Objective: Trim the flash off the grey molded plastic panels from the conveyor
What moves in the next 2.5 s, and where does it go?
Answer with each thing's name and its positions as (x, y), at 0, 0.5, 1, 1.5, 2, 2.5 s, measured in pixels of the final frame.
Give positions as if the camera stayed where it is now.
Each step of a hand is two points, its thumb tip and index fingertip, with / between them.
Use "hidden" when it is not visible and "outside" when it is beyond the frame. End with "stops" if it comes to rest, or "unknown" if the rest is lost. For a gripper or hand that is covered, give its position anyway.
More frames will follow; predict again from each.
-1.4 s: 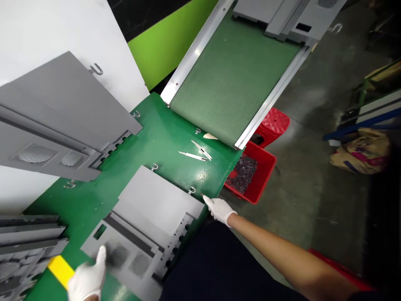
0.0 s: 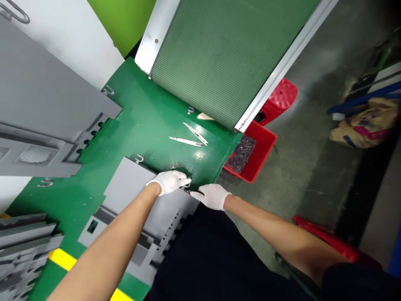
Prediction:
right hand: (192, 193)/(203, 199) (192, 194)/(203, 198) (190, 194)/(202, 196) (188, 191)/(199, 194) stops

